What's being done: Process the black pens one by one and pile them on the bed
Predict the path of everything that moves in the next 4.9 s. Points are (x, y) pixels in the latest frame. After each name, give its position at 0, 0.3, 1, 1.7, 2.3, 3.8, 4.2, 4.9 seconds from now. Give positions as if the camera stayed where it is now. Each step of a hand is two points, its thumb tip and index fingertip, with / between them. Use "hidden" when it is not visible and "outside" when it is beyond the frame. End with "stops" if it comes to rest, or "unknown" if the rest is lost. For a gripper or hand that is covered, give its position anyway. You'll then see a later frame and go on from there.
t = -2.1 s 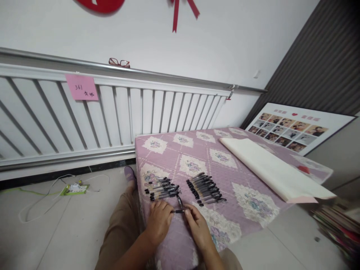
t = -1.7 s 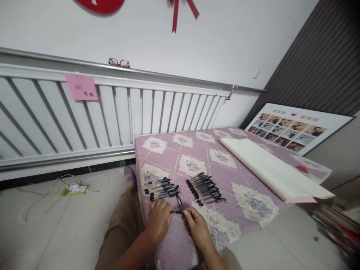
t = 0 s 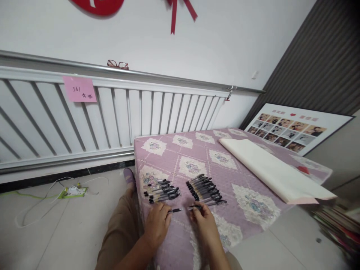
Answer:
black gel pen: (170, 211) (171, 212) (172, 213) (189, 210) (214, 209) stops
clear pen cap with black clip: (194, 207) (190, 208) (182, 211) (198, 210) (226, 207) (224, 206) stops
left hand: (169, 213)/(172, 212) (169, 214)/(172, 214) (169, 214)/(171, 214) (170, 217)/(173, 208) (171, 219)/(173, 212) (171, 216)/(174, 212) (165, 210)/(171, 201) (165, 209)/(171, 203)

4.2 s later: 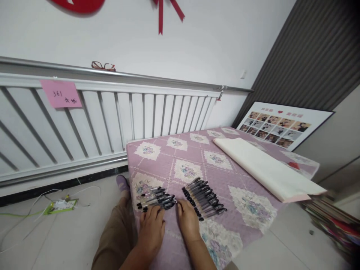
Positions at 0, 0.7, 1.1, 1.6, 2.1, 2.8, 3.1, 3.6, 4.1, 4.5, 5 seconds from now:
black gel pen: (157, 207) (157, 214) (161, 221) (162, 220) (163, 221) (164, 222) (164, 223) (163, 222) (163, 222) (163, 222) (159, 216)
small silver pen tip: (176, 201) hidden hidden (182, 217) (177, 221) (177, 222) (176, 222) (176, 222) (176, 222) (174, 217) (171, 213)
left hand: (160, 222)/(166, 211) (160, 221)/(166, 214) (162, 221)/(165, 220) (161, 221)/(166, 219) (163, 222)/(166, 221) (164, 222)/(166, 222) (163, 222)/(166, 223) (163, 222)/(166, 222) (163, 222)/(166, 222) (162, 222)/(165, 222) (157, 218)/(163, 213)
right hand: (180, 203)/(176, 201) (180, 205)/(176, 204) (184, 211)/(180, 207) (182, 217)/(180, 215) (179, 222)/(176, 220) (177, 223)/(175, 220) (176, 221)/(175, 225) (175, 222)/(174, 224) (174, 222)/(174, 224) (176, 219)/(174, 220) (173, 212)/(169, 204)

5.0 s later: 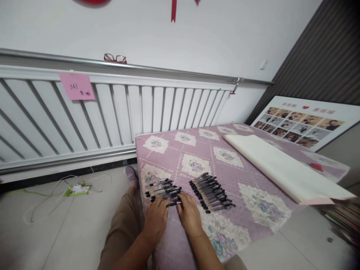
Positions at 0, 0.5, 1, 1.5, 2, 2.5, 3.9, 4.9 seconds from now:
black gel pen: (167, 205) (168, 207) (169, 208) (173, 209) (178, 212) (224, 218) (222, 211) hidden
clear pen cap with black clip: (176, 199) (183, 200) (189, 208) (182, 209) (186, 209) (238, 218) (229, 208) hidden
left hand: (165, 207)/(171, 203) (168, 208)/(172, 205) (169, 209)/(173, 208) (168, 210)/(174, 208) (174, 219)/(177, 209) (171, 220)/(171, 205) (170, 217)/(171, 207) (168, 211)/(171, 198)
right hand: (181, 203)/(176, 195) (185, 205)/(184, 201) (189, 207)/(187, 206) (183, 209)/(183, 206) (188, 207)/(186, 202) (241, 215)/(238, 209) (225, 214)/(229, 202) (199, 206)/(197, 200)

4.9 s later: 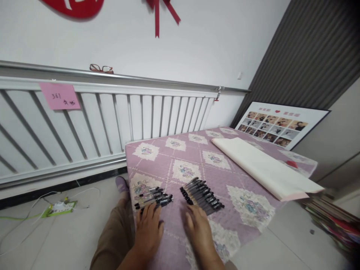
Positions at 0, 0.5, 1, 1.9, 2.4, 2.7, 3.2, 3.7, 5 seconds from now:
black gel pen: (154, 205) (153, 208) (152, 212) (157, 217) (158, 220) stops
small silver pen tip: hidden hidden hidden hidden (179, 216) (173, 221) (173, 222) hidden (173, 221)
left hand: (158, 221)/(161, 207) (157, 222)/(163, 213) (157, 221)/(162, 211) (156, 219)/(161, 215) (159, 220)/(162, 219) stops
right hand: (188, 212)/(186, 206) (176, 206)/(171, 201) (175, 208)/(171, 205) (180, 214)/(177, 210) (178, 217)/(178, 215) (174, 221)/(172, 220) (173, 222)/(171, 223) (172, 221)/(172, 225) (172, 223)/(171, 217)

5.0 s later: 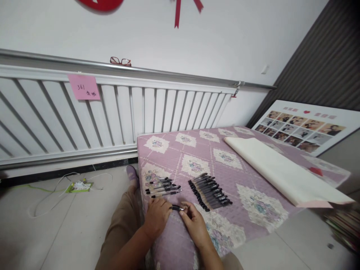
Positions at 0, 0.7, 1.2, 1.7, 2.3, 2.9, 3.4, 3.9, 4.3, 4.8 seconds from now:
black gel pen: (169, 205) (169, 206) (170, 205) (169, 206) (169, 206) (164, 203) (164, 202) (168, 206) (171, 208) (183, 204)
clear pen cap with black clip: (175, 209) (175, 209) (175, 209) (175, 209) (175, 209) (175, 209) (187, 204) (183, 206) (180, 208) (195, 204)
small silver pen tip: (182, 208) (182, 209) (182, 209) (182, 209) (179, 205) (177, 200) (176, 200) hidden hidden hidden
left hand: (170, 208)/(172, 208) (170, 208)/(172, 208) (170, 208)/(172, 208) (170, 209)/(172, 208) (170, 208)/(172, 209) (165, 203)/(168, 202) (164, 203)/(168, 201) (168, 206)/(172, 205) (169, 209)/(174, 209) (168, 212)/(170, 199)
right hand: (181, 210)/(180, 205) (181, 209)/(180, 207) (181, 209)/(179, 206) (181, 210)/(179, 209) (180, 209)/(179, 213) (178, 211)/(176, 204) (189, 207)/(187, 202) (186, 209)/(184, 202) (183, 210)/(180, 204) (200, 205)/(198, 199)

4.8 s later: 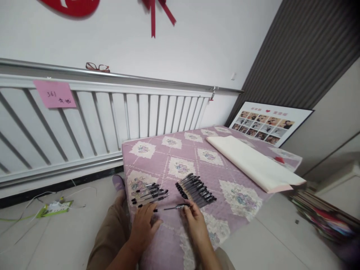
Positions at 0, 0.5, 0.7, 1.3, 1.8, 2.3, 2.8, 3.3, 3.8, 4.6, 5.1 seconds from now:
black gel pen: (170, 208) (202, 196) (200, 194) stops
black gel pen: (152, 201) (152, 201) (152, 201) (153, 200) (152, 202) (155, 206) (159, 207) (159, 207) stops
clear pen cap with black clip: (182, 205) (211, 192) (208, 190) hidden hidden hidden hidden hidden hidden hidden hidden
small silver pen tip: hidden hidden hidden hidden hidden hidden hidden (177, 199) (178, 198) (174, 202) (173, 205)
left hand: (156, 218)/(157, 204) (156, 217)/(157, 207) (155, 216)/(157, 207) (154, 214)/(158, 201) (153, 213)/(159, 201) (154, 214)/(158, 203) (160, 207)/(162, 201) (160, 207)/(164, 206) (162, 207)/(165, 204) (162, 207)/(165, 206) (163, 209)/(165, 209)
right hand: (186, 205)/(184, 200) (212, 189)/(211, 186) (211, 188)/(211, 186) (171, 194)/(166, 194) (170, 194)/(167, 192) (173, 198)/(171, 198) (176, 199)/(174, 198) (178, 198)/(177, 198) (179, 198)/(177, 197) (175, 202)/(172, 200) (174, 206)/(171, 203)

